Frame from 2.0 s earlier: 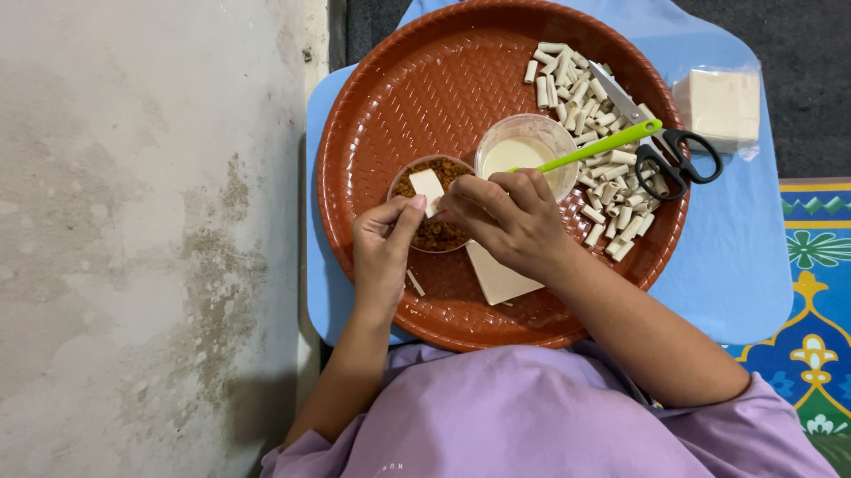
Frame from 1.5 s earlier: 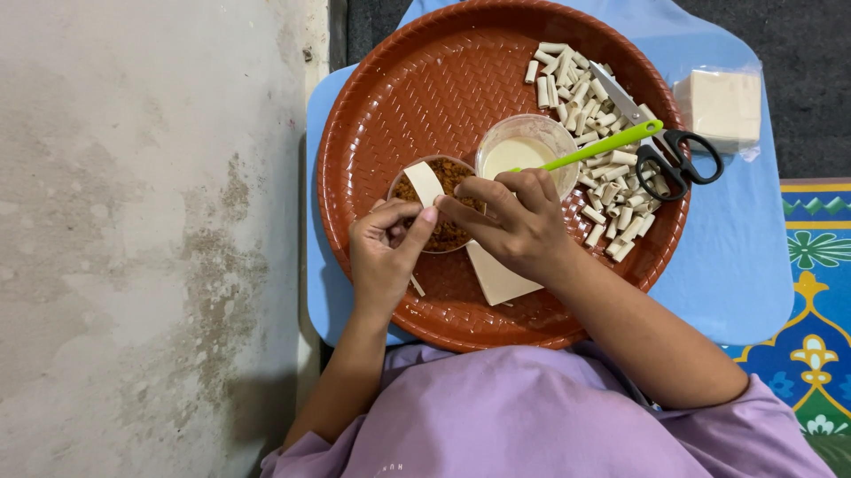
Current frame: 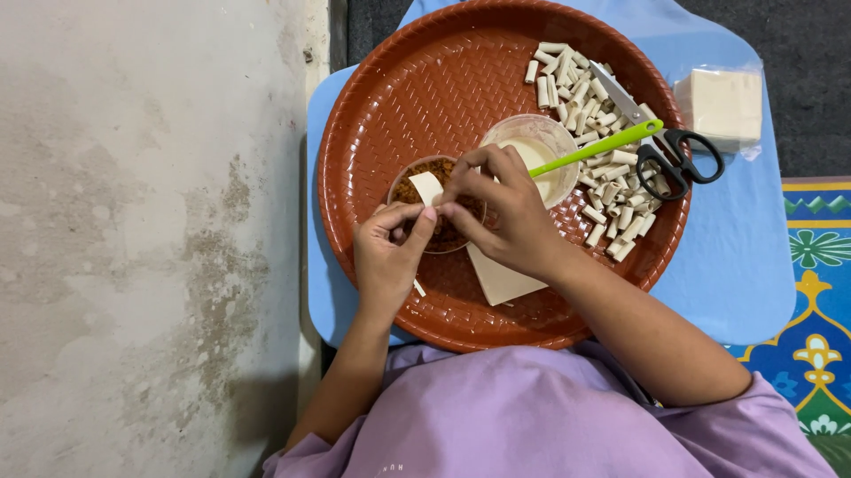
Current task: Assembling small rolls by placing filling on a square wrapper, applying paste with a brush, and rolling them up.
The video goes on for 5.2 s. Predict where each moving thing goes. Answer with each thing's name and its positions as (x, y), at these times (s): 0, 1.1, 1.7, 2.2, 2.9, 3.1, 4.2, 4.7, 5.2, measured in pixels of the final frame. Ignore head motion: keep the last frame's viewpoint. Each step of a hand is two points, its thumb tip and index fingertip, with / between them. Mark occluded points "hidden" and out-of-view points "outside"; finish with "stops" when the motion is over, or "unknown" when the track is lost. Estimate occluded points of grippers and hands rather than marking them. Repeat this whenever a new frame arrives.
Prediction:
cream pastry wrapper strip: (427, 190) (407, 184) (405, 183) (412, 183) (425, 187) (430, 185) (428, 185) (430, 187) (434, 188)
left hand: (434, 213)/(437, 214) (410, 199)/(414, 194) (409, 198)/(415, 196) (413, 201)/(419, 200) (416, 203)/(433, 216) (424, 211)/(437, 213) (427, 209)/(436, 217) (422, 217)/(438, 208) (436, 214)/(441, 207)
right hand: (441, 206)/(442, 200) (452, 197)/(454, 197) (447, 202)/(455, 205) (445, 193)/(445, 183) (446, 193)/(443, 197) (452, 191)/(447, 192) (449, 196)/(452, 206) (453, 194)/(449, 199) (454, 196)/(449, 207)

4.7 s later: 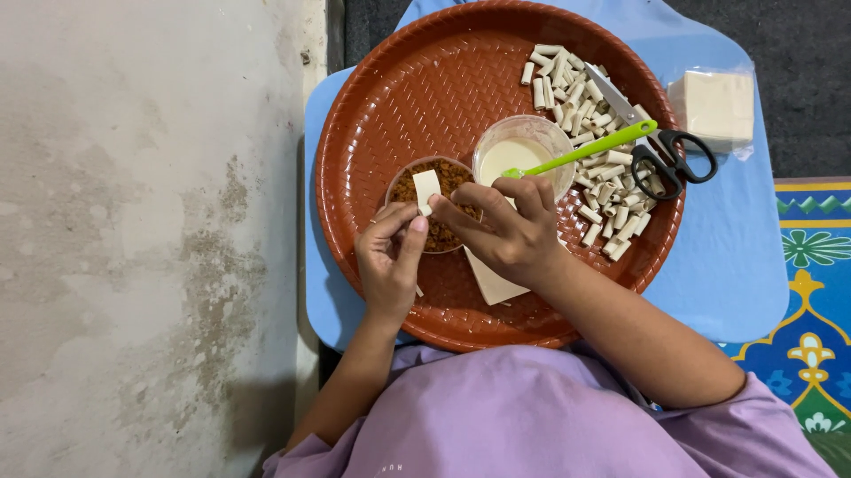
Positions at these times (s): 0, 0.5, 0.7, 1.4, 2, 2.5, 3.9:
cream pastry wrapper strip: (427, 190) (431, 191) (426, 189) (434, 190) (449, 161) (473, 166) (486, 170)
green silicone pastry brush: (580, 154) (580, 154) (580, 154) (580, 154) (580, 154) (564, 165) (616, 162)
left hand: (419, 219)/(435, 211) (433, 217)/(438, 210) (428, 212)/(435, 209) (435, 210)/(434, 203) (446, 178)/(451, 180) (478, 174)/(475, 171) (490, 177)/(483, 171)
right hand: (450, 197)/(446, 202) (451, 199)/(446, 210) (445, 201)/(444, 208) (450, 196)/(449, 203) (610, 156)/(707, 110) (575, 160)/(578, 149) (670, 153)/(672, 146)

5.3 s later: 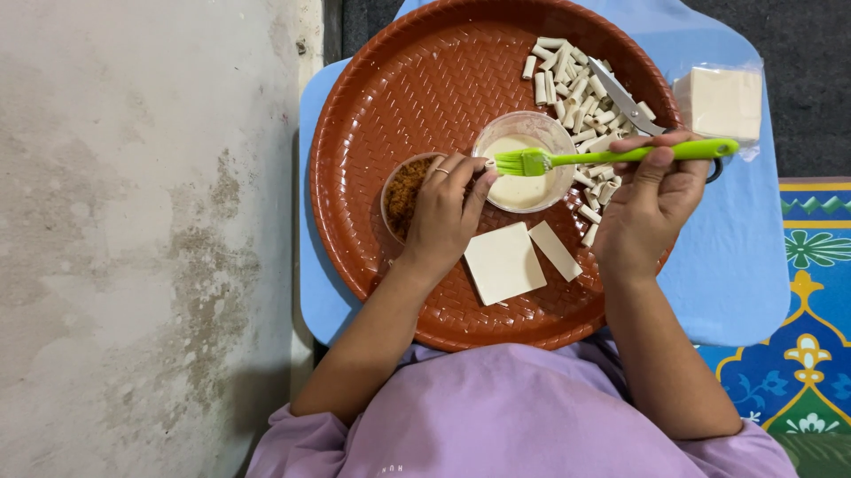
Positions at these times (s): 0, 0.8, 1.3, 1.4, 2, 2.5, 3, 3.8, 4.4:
right hand: (664, 147)/(664, 142) (669, 149)/(669, 145) (662, 147)/(661, 144) (675, 151)/(676, 145) (667, 151)/(667, 144) (665, 149)/(662, 144) (674, 154)/(675, 146) (664, 148)/(661, 146) (645, 140)/(642, 138)

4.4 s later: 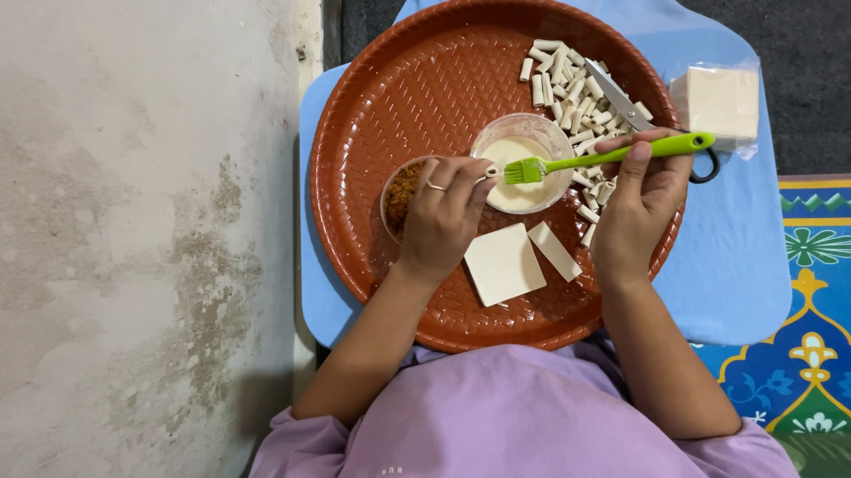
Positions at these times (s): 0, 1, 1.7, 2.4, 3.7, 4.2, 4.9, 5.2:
cream pastry wrapper strip: (492, 171) (500, 171) (502, 171) (504, 175) stops
green silicone pastry brush: (605, 158) (583, 153) stops
left hand: (494, 177)/(487, 163) (498, 185)/(490, 183) (491, 174)/(498, 175) (500, 180)/(501, 179) (496, 191)/(501, 181) (499, 190)/(503, 179) (511, 190)/(503, 182) (512, 191)/(503, 181)
right hand: (643, 141)/(640, 139) (510, 184)/(516, 181) (517, 168)/(511, 176) (513, 172)/(516, 182) (519, 165)/(514, 165) (515, 172)/(509, 163) (514, 184)/(499, 158) (514, 187)/(499, 153)

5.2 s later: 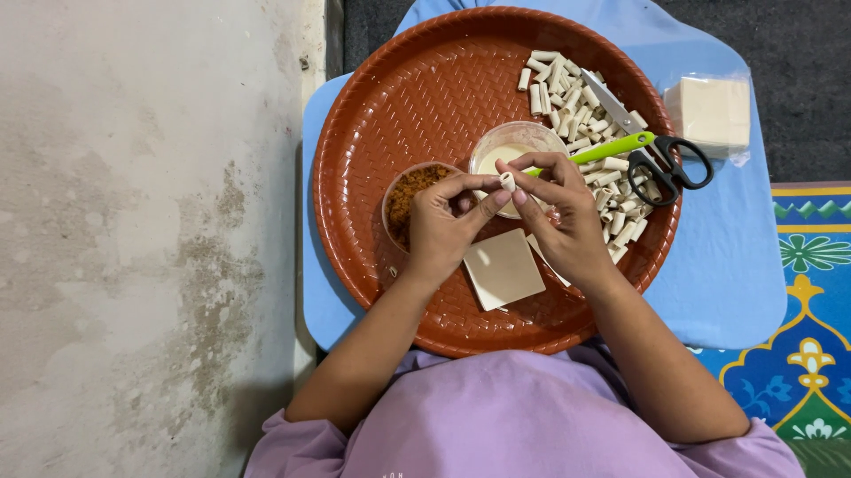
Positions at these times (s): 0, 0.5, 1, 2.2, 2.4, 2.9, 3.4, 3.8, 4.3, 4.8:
cream pastry wrapper strip: (507, 182) (517, 191) (525, 193) (521, 193) (522, 193) (513, 196) (512, 191) (515, 190) (608, 162) (615, 222)
left hand: (510, 195)/(501, 186) (511, 209)/(501, 203) (515, 206)/(516, 201) (509, 202)/(503, 191) (511, 205)/(503, 190) (509, 204)/(503, 195) (506, 199)/(504, 191) (509, 199)/(503, 192) (506, 204)/(498, 189) (499, 203)/(497, 187)
right hand: (512, 192)/(497, 159) (510, 197)/(502, 178) (520, 196)/(512, 188) (516, 196)/(515, 181) (517, 194)/(517, 181) (517, 195)/(516, 183) (513, 198)/(516, 173) (518, 194)/(519, 181) (607, 166)/(623, 157) (616, 227)/(616, 206)

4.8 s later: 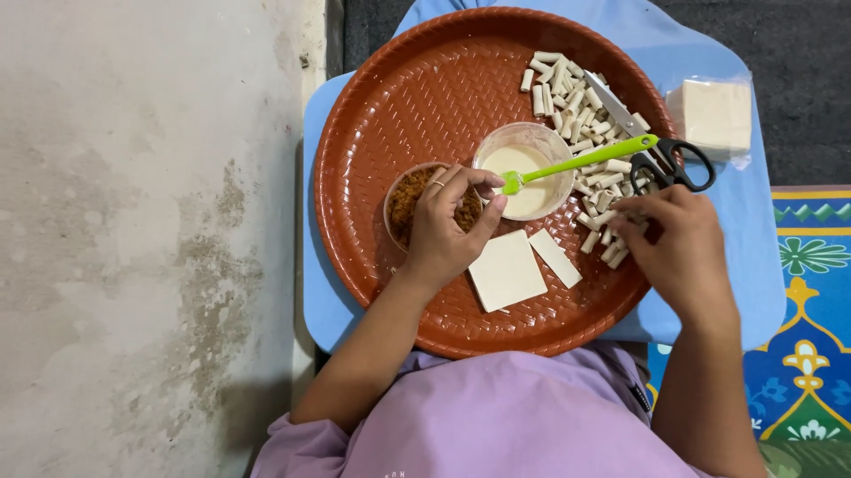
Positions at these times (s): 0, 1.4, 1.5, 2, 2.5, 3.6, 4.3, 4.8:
cream pastry wrapper strip: (556, 258) (548, 245) (541, 230) (388, 169) stops
left hand: (501, 201)/(499, 186) (540, 244)/(537, 232) (530, 239)/(531, 233) (399, 199)/(386, 185) (393, 193)/(389, 187) stops
right hand: (618, 227)/(618, 206) (562, 250)/(555, 226) (551, 238)/(551, 213) (482, 198)/(480, 189) (444, 199)/(445, 189) (436, 201)/(443, 191) (444, 204)/(455, 193) (450, 190)/(456, 187)

